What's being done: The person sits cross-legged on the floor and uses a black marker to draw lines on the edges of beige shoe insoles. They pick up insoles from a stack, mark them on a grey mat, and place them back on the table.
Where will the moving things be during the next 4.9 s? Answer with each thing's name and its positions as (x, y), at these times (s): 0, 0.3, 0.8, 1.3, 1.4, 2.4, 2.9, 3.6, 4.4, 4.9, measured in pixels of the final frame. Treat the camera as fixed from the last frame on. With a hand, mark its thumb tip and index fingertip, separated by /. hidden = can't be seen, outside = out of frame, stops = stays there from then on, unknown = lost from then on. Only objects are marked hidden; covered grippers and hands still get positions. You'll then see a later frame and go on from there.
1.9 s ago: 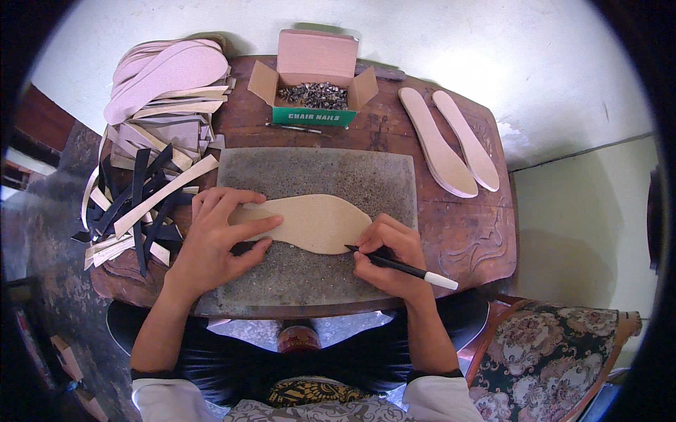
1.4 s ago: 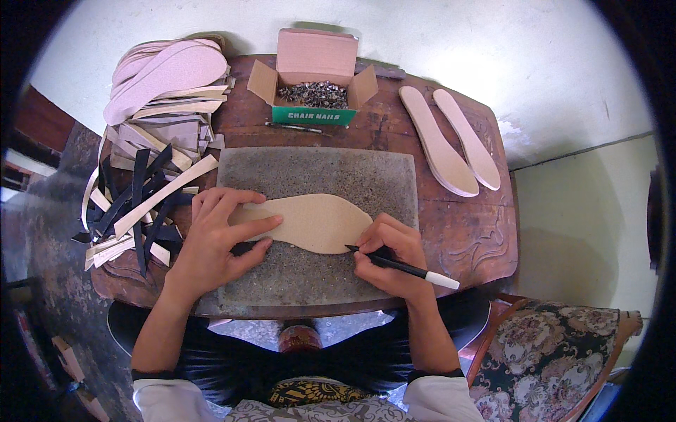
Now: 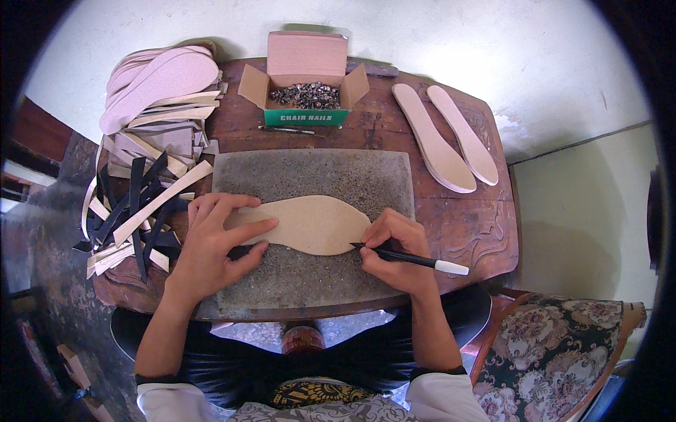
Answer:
black marker with white cap: (410, 257) (409, 258) (407, 259) (407, 258) (408, 259) (452, 244) (404, 262) (492, 268) (485, 197) (503, 205)
beige shoe insole: (294, 225) (293, 224) (292, 224) (293, 224) (294, 224) (293, 223) (299, 225) (429, 183) (456, 134) (466, 133)
right hand: (362, 251)/(374, 244) (362, 251)/(373, 244) (362, 251)/(373, 244) (361, 251)/(373, 244) (362, 251)/(373, 244) (416, 213)/(399, 202) (362, 253)/(372, 209) (460, 246)/(486, 217) (472, 179)/(491, 167) (492, 171)/(479, 159)

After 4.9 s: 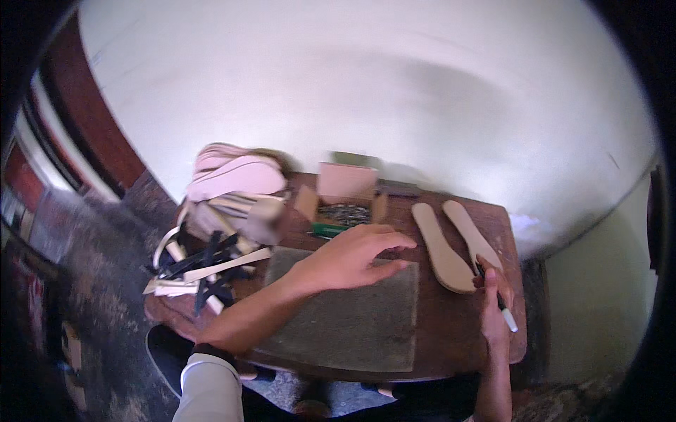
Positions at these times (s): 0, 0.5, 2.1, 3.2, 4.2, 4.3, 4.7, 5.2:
black marker with white cap: (497, 299) (304, 187) (401, 300) (378, 352) stops
beige shoe insole: (236, 179) (241, 184) (329, 342) (326, 350) stops
left hand: (400, 263)/(409, 240) (201, 197)/(197, 189) (304, 349)/(313, 330) (311, 356)/(321, 338) stops
right hand: (486, 271)/(479, 261) (297, 198)/(297, 195) (382, 311)/(385, 304) (347, 336)/(356, 332) stops

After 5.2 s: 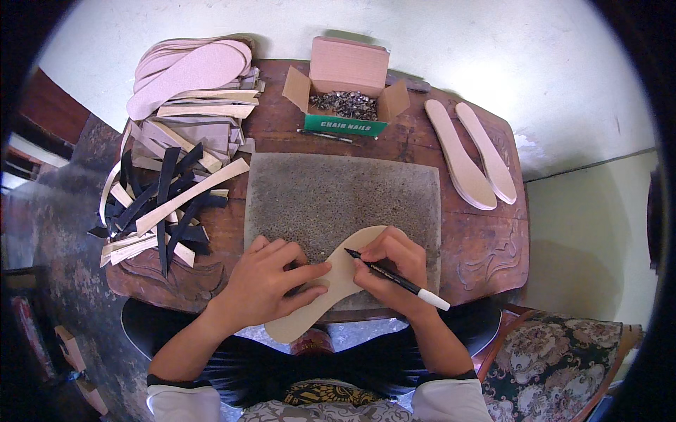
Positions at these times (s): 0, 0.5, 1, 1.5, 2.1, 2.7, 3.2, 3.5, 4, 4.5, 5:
black marker with white cap: (397, 279) (403, 275) (402, 274) (403, 273) (402, 273) (402, 274) (403, 273) (423, 262) (413, 266) stops
right hand: (358, 263)/(369, 257) (361, 261)/(374, 255) (361, 259)/(374, 255) (363, 258)/(376, 253) (363, 258)/(376, 253) (361, 258)/(374, 252) (363, 258)/(375, 253) (381, 245)/(392, 237) (375, 250)/(390, 246) stops

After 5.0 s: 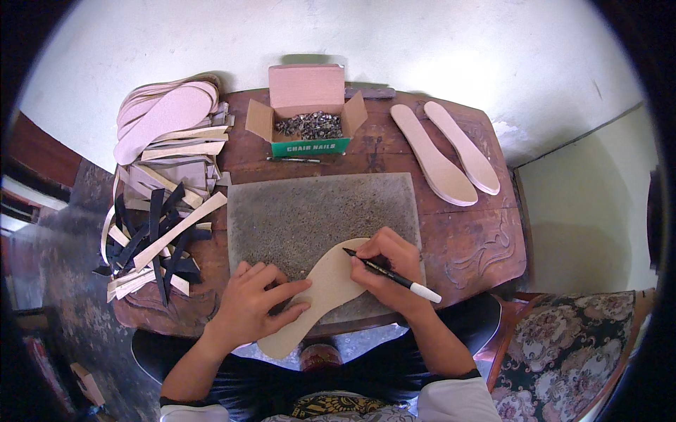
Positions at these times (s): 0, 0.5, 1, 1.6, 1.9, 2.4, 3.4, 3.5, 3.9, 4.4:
black marker with white cap: (392, 274) (392, 273) (393, 273) (400, 272) (400, 270) (399, 269) (399, 270) (398, 270) (399, 269) (410, 260)
right hand: (353, 264)/(365, 256) (355, 262)/(367, 257) (355, 262)/(366, 256) (361, 257)/(372, 252) (361, 257)/(373, 251) (362, 257)/(375, 253) (362, 257)/(375, 253) (362, 257)/(374, 253) (361, 256)/(372, 250) (366, 249)/(377, 243)

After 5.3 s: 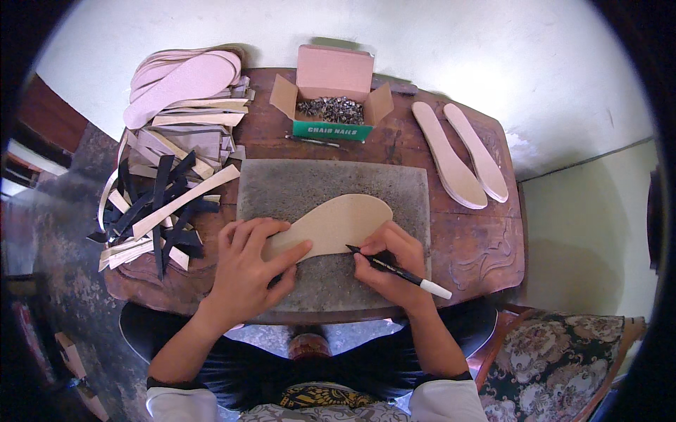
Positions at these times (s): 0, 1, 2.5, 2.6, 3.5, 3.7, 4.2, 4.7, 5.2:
black marker with white cap: (399, 271) (402, 271) (400, 270) (400, 270) (408, 266) stops

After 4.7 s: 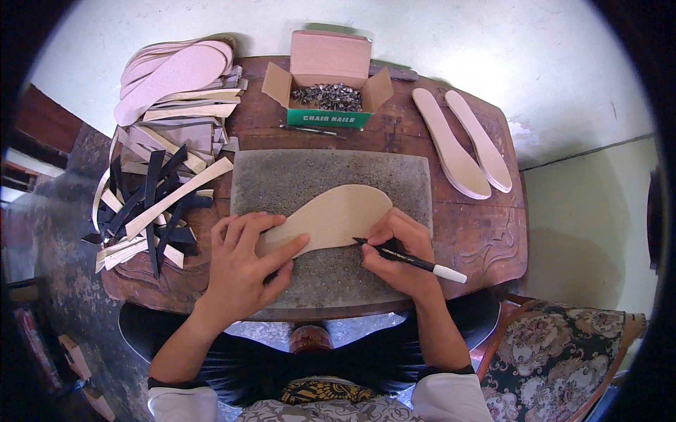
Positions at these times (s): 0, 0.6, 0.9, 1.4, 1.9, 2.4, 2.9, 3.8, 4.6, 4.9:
black marker with white cap: (410, 258) (414, 257) (437, 254) (407, 276) (403, 272) (400, 274) (399, 275) (398, 274) (406, 275) (405, 275)
beige shoe insole: (316, 225) (315, 225) (301, 221) (295, 211) stops
left hand: (283, 267)/(304, 239) (282, 267)/(304, 239) (258, 254)/(280, 230) (258, 236)/(282, 219) stops
right hand: (365, 248)/(378, 242) (367, 249)/(379, 242) (387, 243)/(401, 231) (361, 262)/(372, 256) (357, 266)/(368, 258) (355, 269)/(366, 261) (354, 269)/(365, 261) (353, 269)/(365, 261) (361, 269)/(373, 263) (360, 268)/(372, 262)

